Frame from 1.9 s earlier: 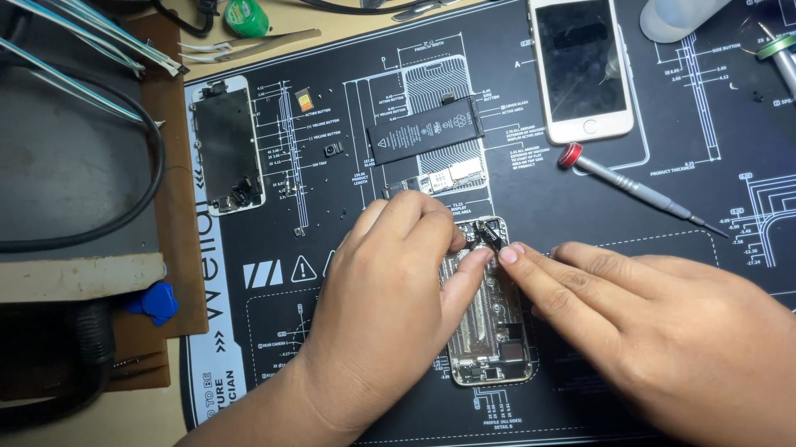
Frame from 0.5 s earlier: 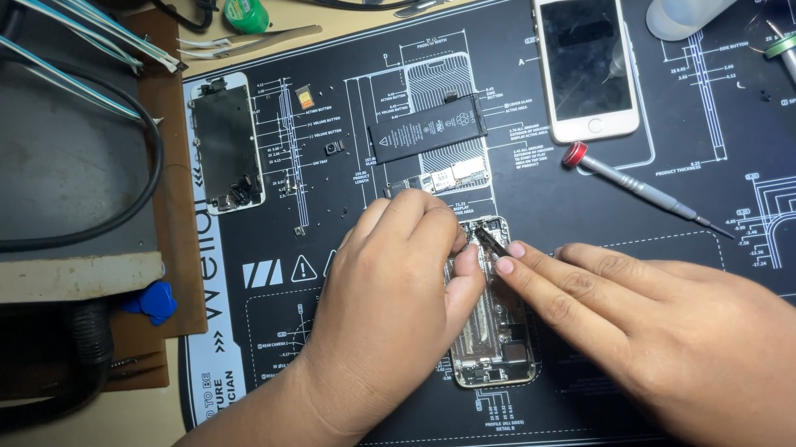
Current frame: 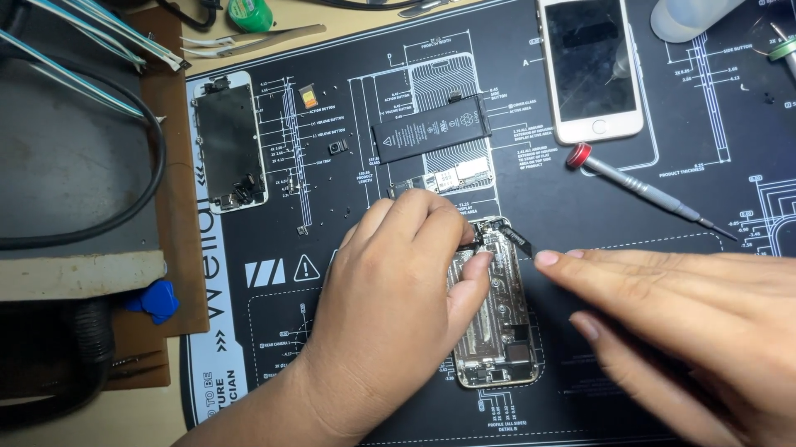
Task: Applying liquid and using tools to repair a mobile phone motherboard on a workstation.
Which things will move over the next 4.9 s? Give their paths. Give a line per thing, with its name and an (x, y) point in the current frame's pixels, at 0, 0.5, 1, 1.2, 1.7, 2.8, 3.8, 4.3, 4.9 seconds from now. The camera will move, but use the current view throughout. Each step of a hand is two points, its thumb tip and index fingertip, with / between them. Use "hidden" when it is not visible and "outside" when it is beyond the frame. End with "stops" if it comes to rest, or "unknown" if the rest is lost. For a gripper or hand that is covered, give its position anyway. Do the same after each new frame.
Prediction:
opened phone chassis: (493, 303) (494, 304) (493, 304) (493, 305) (487, 304) (484, 294) (467, 274) (507, 266) (512, 259)
black tweezers: (524, 246) (673, 233) (656, 163) (605, 168) (609, 224) (739, 189) (664, 295) (538, 307) (534, 284)
left hand: (478, 257)/(459, 246) (459, 256)/(454, 254) (477, 260)/(478, 222) (471, 258)/(474, 229) (438, 266)/(436, 223) (500, 302)/(471, 289) (479, 318)/(464, 237) (501, 279)/(491, 272) (505, 262)/(493, 270)
right hand: (588, 313)/(541, 254) (646, 234)/(616, 198) (623, 177)/(597, 178) (586, 205)/(567, 171) (575, 233)/(584, 183) (701, 172)/(659, 188) (622, 307)/(596, 272) (611, 372)/(564, 346) (591, 352)/(557, 323)

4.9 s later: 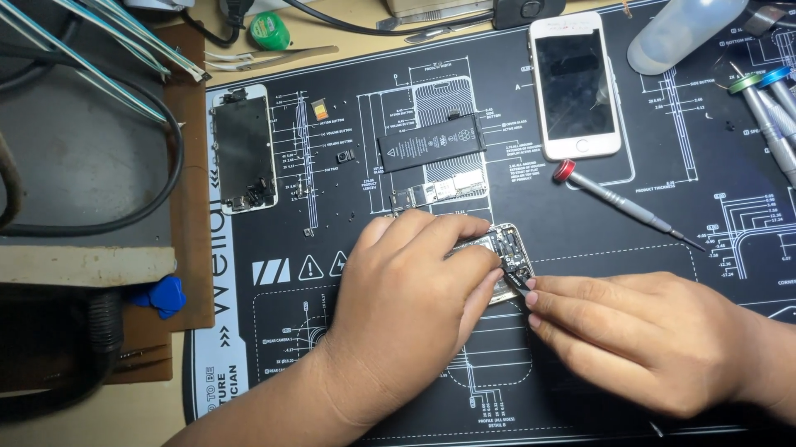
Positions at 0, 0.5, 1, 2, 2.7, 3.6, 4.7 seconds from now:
black tweezers: (520, 287) (514, 283) (512, 282) (515, 277) (513, 275) (512, 271) (510, 264)
left hand: (493, 265)/(482, 273) (493, 266)/(482, 267) (491, 262)/(482, 265) (493, 260)/(487, 260) (492, 256)/(492, 256) (491, 248)/(490, 247) (489, 245)/(489, 245)
right hand: (570, 349)/(540, 324) (556, 342)/(529, 316) (555, 345)/(525, 315) (554, 338)/(530, 314) (557, 341)/(529, 314) (549, 332)/(526, 308) (554, 333)/(526, 302)

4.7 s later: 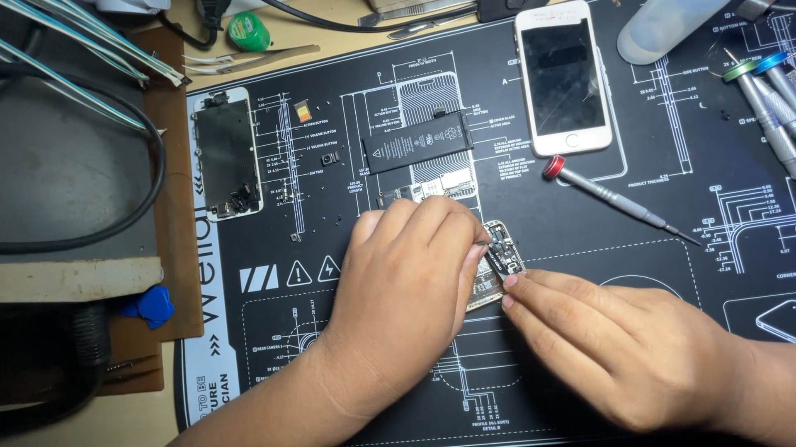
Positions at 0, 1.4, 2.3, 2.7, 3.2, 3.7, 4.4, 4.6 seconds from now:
opened phone chassis: (485, 273) (483, 274) (482, 276) (481, 275) (459, 274) (451, 284) (445, 300) (445, 301)
black tweezers: (496, 266) (494, 263) (495, 263) (496, 262) (493, 258) (491, 261) (483, 267) (478, 267)
left hand: (476, 246)/(476, 246) (475, 246)/(473, 246) (478, 240)/(477, 238) (475, 242)/(479, 242) (436, 251)/(451, 232) (422, 256)/(449, 237) (419, 269)/(437, 246) (420, 268)/(439, 246)
right hand: (542, 336)/(514, 304) (539, 334)/(510, 300) (539, 334)/(506, 298) (540, 334)/(510, 296) (538, 330)/(505, 294) (551, 334)/(511, 293) (563, 339)/(502, 298) (552, 338)/(497, 297)

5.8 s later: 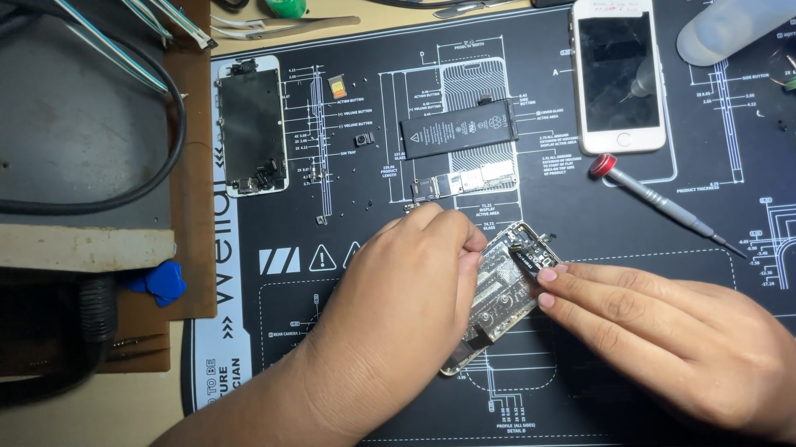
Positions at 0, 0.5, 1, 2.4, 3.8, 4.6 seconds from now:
opened phone chassis: (489, 299) (486, 300) (492, 298) (489, 298) (488, 308) (495, 318)
black tweezers: (527, 266) (533, 269) outside (726, 170) stops
translucent squeeze bottle with needle tip: (734, 24) (734, 24) (734, 24) (762, 24) (578, 259) (577, 258)
left hand: (467, 255)/(476, 256) (470, 260)/(475, 257) (473, 262)/(477, 255) (465, 272)/(457, 270) (445, 289)/(446, 254) (454, 299)/(456, 265)
right hand: (604, 348)/(547, 295) (618, 355)/(554, 303) (783, 210)/(753, 182) (741, 63)/outside (596, 279)/(546, 228) (594, 268)/(545, 224)

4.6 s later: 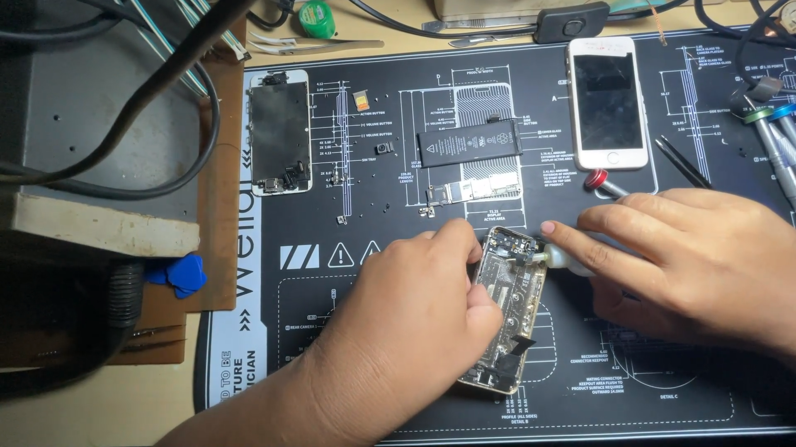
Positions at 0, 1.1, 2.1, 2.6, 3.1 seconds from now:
translucent squeeze bottle with needle tip: (575, 261) (571, 263) (572, 279) stops
left hand: (468, 292)/(468, 263) (473, 298)/(471, 269) (474, 298)/(468, 284) stops
right hand: (591, 268)/(550, 227) (589, 274)/(551, 226) (589, 293)/(551, 235) stops

